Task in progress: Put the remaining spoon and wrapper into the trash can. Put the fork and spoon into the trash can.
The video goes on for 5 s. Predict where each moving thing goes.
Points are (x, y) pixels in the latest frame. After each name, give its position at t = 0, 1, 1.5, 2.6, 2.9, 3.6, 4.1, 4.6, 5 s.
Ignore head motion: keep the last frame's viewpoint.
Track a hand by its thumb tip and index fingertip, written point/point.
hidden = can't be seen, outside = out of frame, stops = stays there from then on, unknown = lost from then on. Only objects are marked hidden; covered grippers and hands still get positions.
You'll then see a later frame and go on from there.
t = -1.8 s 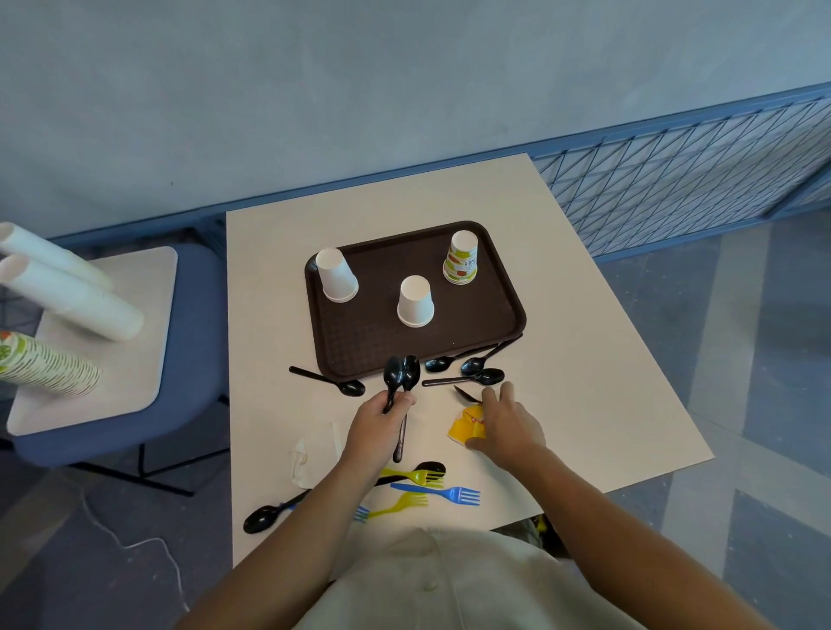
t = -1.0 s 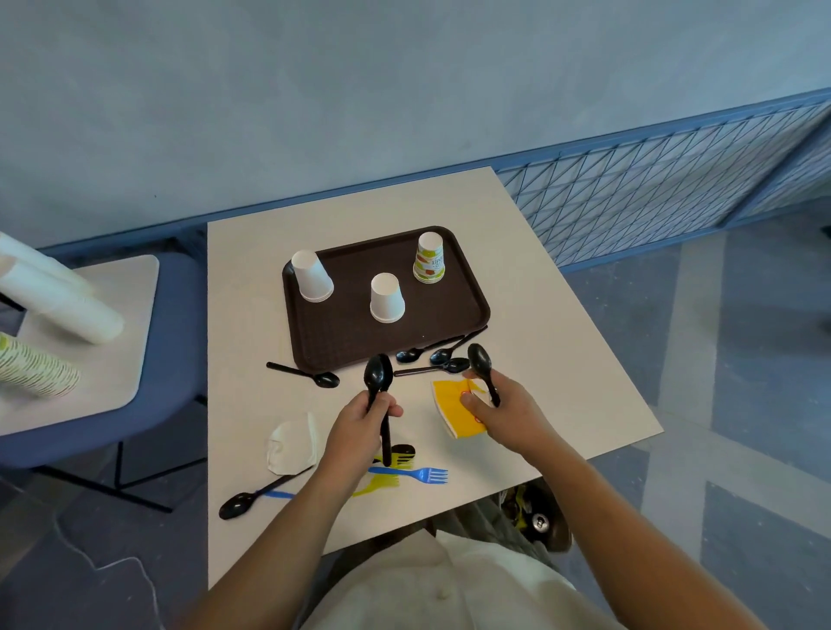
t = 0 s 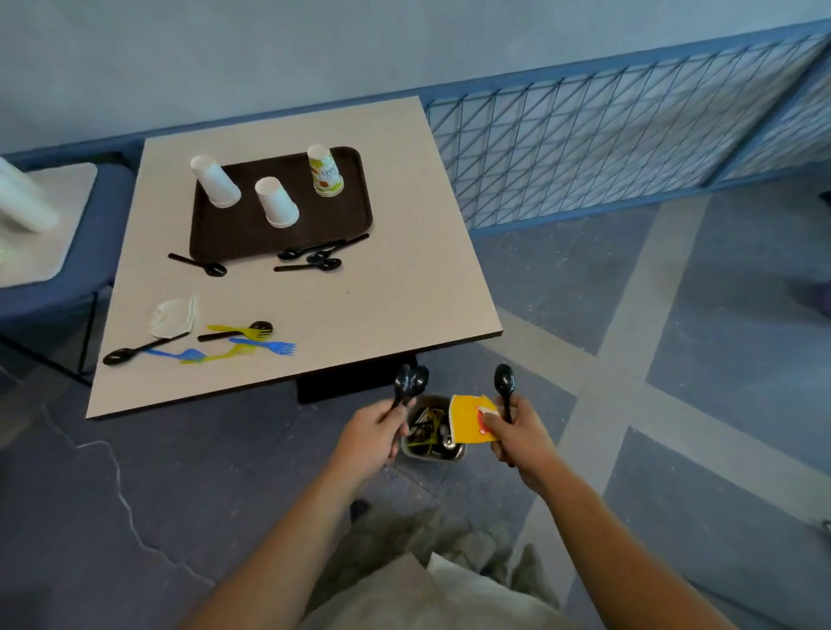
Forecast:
yellow paper wrapper: (470, 418) (435, 428) hidden hidden hidden hidden hidden hidden hidden
blue plastic fork: (265, 346) (265, 346) (265, 346) (265, 346) (261, 344) (207, 327) (172, 308) (159, 292) (152, 269)
yellow plastic fork: (238, 331) (238, 331) (238, 331) (238, 331) (238, 331) (238, 331) (238, 331) (236, 319) (197, 309)
black plastic spoon: (234, 334) (234, 334) (234, 334) (234, 334) (234, 334) (234, 334) (234, 334) (231, 321) (191, 311)
left hand: (399, 408)/(416, 412) (430, 411)/(417, 406) (420, 392)/(406, 370) (150, 352)/(146, 330) (158, 336)/(162, 317) (183, 331)/(196, 317) (150, 311)/(155, 327) (130, 303)/(150, 310) (129, 277)/(148, 287)
right hand: (486, 416)/(495, 409) (458, 421)/(468, 421) (437, 405)/(451, 381) (263, 356)/(278, 335) (273, 349)/(281, 338) (190, 336)/(206, 321) (229, 327)/(239, 307) (244, 311)/(249, 311) (202, 303)/(199, 299)

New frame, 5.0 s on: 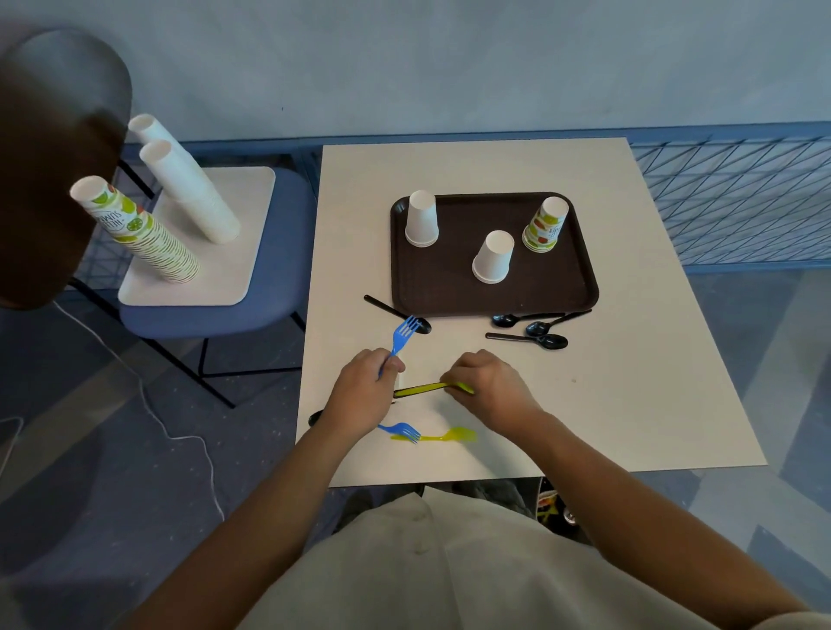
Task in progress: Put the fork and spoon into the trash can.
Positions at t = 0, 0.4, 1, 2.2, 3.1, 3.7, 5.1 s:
blue plastic fork: (399, 340) (393, 357) (330, 354) (317, 370) (311, 365) (376, 373) (639, 522)
yellow plastic fork: (431, 387) (407, 380) (337, 363) (332, 353) (324, 347) (393, 353) (650, 532)
black plastic spoon: (426, 390) (403, 383) (336, 353) (330, 342) (322, 335) (394, 341) hidden
crumpled white wrapper: (376, 372) (376, 372) (371, 379) (392, 353) (403, 367) (494, 397) (685, 580)
black plastic spoon: (393, 312) (393, 312) (393, 312) (381, 304) (379, 326) (458, 351) hidden
left hand: (389, 356)/(401, 366) (381, 367)/(382, 390) (312, 367)/(327, 393) (329, 368)/(327, 390) (326, 364)/(316, 385) (396, 378)/(391, 400) (645, 555)/(666, 574)
right hand: (449, 388)/(444, 381) (404, 383)/(401, 369) (381, 373)/(371, 340) (395, 328)/(395, 325) (388, 336)/(391, 331) (489, 351)/(475, 342) (717, 564)/(717, 577)

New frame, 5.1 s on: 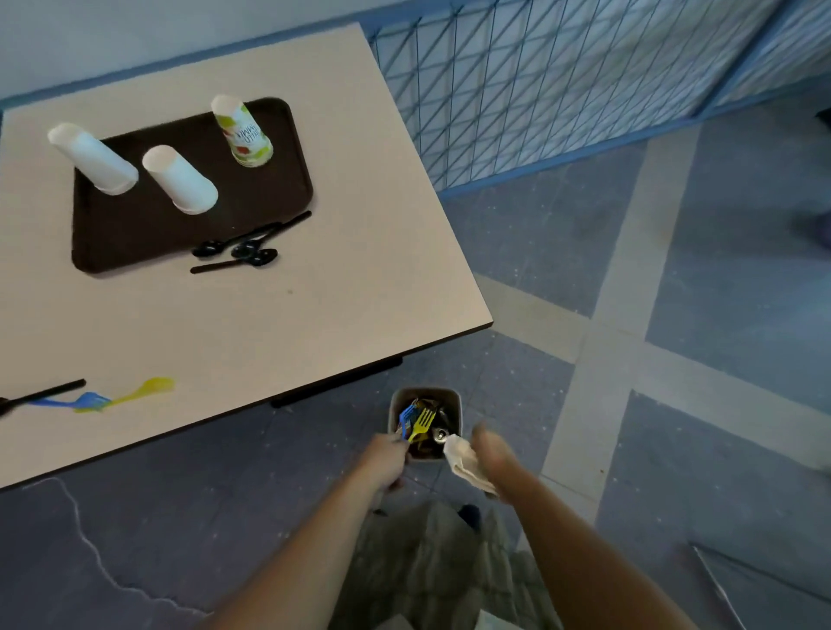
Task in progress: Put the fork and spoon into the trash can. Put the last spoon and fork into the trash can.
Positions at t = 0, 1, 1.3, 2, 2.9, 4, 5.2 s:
black plastic spoon: (36, 395) (36, 395) (36, 395) (36, 395) (23, 398) (85, 336) (23, 339)
blue plastic fork: (70, 403) (70, 403) (70, 403) (70, 403) (70, 403) (79, 401) outside
left hand: (399, 450)/(409, 463) (424, 416)/(415, 397) (407, 420)/(396, 395) (183, 460)/(166, 420) outside (23, 398)/(54, 378) outside/(3, 342)
right hand: (477, 437)/(471, 450) (448, 417)/(449, 405) (439, 412)/(430, 394) (264, 435)/(268, 398) (18, 412)/(25, 381) (93, 352)/(87, 353) outside

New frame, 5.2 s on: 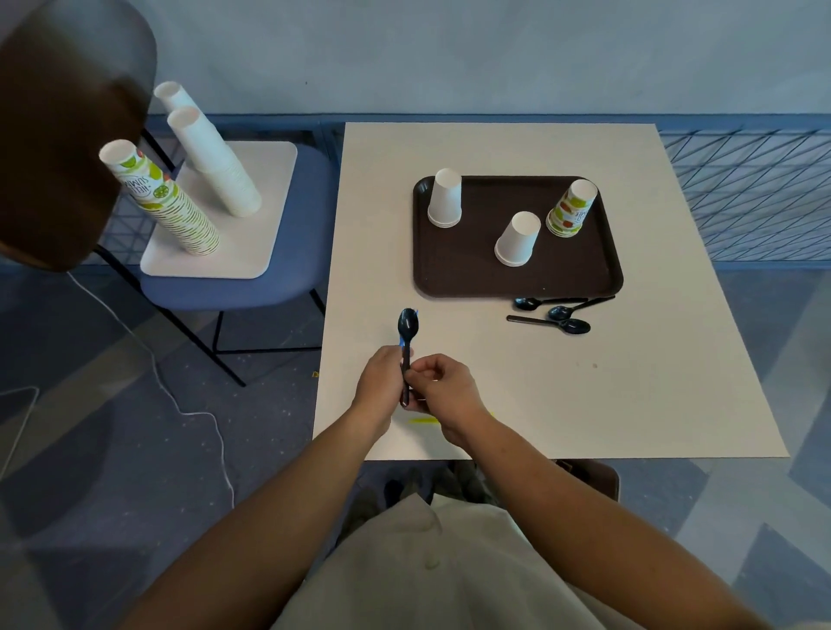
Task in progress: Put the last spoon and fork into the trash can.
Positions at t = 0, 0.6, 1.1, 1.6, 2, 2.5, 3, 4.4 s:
black plastic spoon: (406, 348) (404, 346) (445, 340) (463, 321) (479, 304) (479, 305) (491, 305) (471, 307)
blue plastic fork: (403, 344) hidden hidden (463, 334) (482, 315) (481, 316) (494, 316) (476, 316)
yellow plastic fork: (426, 421) (449, 420) (452, 381) (472, 340) (489, 318) (489, 320) (500, 321) (481, 322)
black plastic spoon: (551, 322) (551, 322) (551, 322) (551, 322) (537, 321) (543, 337) (579, 300) (515, 310)
black plastic spoon: (578, 307) (578, 307) (578, 307) (578, 307) (578, 307) (578, 307) (578, 307) (519, 320)
black plastic spoon: (544, 301) (544, 301) (544, 301) (544, 301) (544, 301) (544, 301) (544, 301) (521, 316)
left hand: (396, 349)/(414, 353) (395, 363)/(410, 371) (429, 347)/(426, 366) (455, 328)/(447, 351) (476, 312)/(467, 330) (477, 313)/(466, 332) (491, 312)/(476, 334) (472, 314)/(461, 337)
right hand: (409, 377)/(410, 376) (478, 415)/(471, 402) (462, 379)/(451, 376) (530, 327)/(529, 312) (556, 329)/(548, 322) (551, 339)/(544, 335) (595, 320)/(591, 297) (532, 324)/(528, 320)

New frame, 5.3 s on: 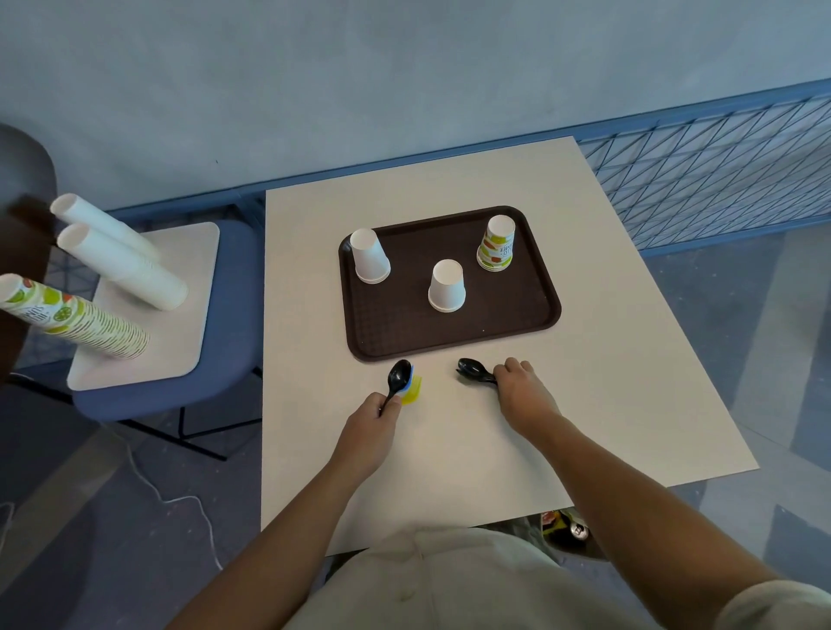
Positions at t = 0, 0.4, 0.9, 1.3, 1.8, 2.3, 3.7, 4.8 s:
black plastic spoon: (396, 383) (393, 395) (388, 442) (445, 461) (637, 522) (673, 589) hidden hidden
blue plastic fork: (405, 387) (399, 403) (472, 445) (538, 483) (635, 539) (665, 580) hidden hidden
yellow plastic fork: (412, 392) (405, 407) (399, 450) (456, 470) (650, 532) (680, 603) hidden hidden
black plastic spoon: (478, 370) (475, 366) (457, 411) (530, 443) (726, 520) (781, 574) hidden hidden
black plastic spoon: (475, 374) (465, 374) (436, 434) (516, 473) (756, 572) (812, 625) hidden hidden
black plastic spoon: (476, 372) (471, 368) (453, 415) (526, 446) (727, 527) (782, 580) hidden hidden
left hand: (394, 396)/(386, 422) (388, 415)/(397, 428) (378, 470)/(395, 467) (433, 493)/(445, 499) (621, 552)/(639, 589) (646, 605)/(674, 629) (626, 529)/(586, 513) (635, 592)/(601, 547)
right hand: (515, 389)/(501, 383) (486, 389)/(489, 394) (461, 438)/(451, 446) (535, 472)/(521, 481) (725, 545)/(714, 557) (787, 610)/(762, 608) (644, 532)/(641, 532) (657, 576)/(639, 534)

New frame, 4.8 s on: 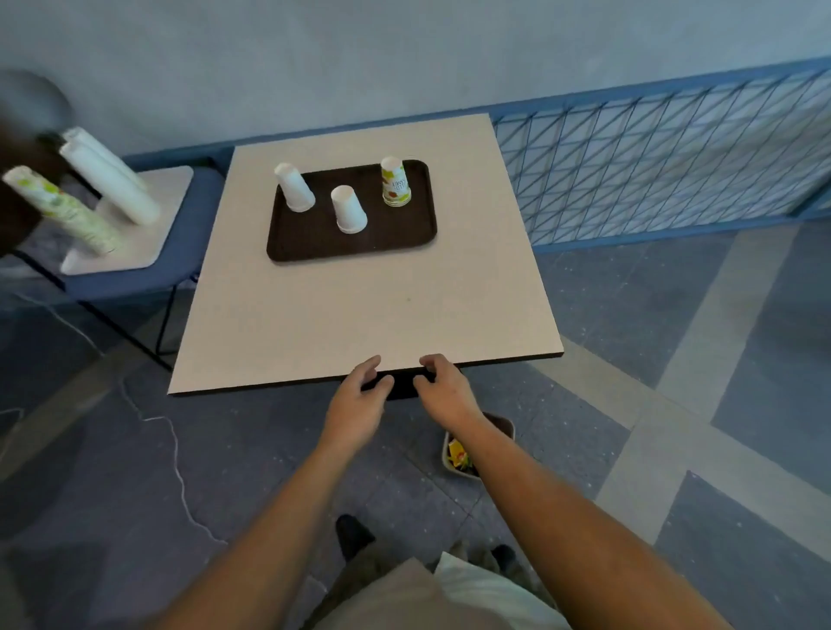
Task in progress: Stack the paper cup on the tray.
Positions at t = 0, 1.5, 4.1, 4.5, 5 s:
tall stack of patterned paper cups: (64, 212) (64, 212) (60, 196) (76, 195) (152, 216)
left hand: (388, 374)/(380, 353) (75, 241)/(63, 235) (89, 224)/(77, 212) (100, 225)/(94, 214) (174, 254)/(171, 239)
right hand: (418, 377)/(423, 360) (83, 206)/(85, 199) outside/(25, 153) (13, 169)/(47, 153) (91, 196)/(120, 170)

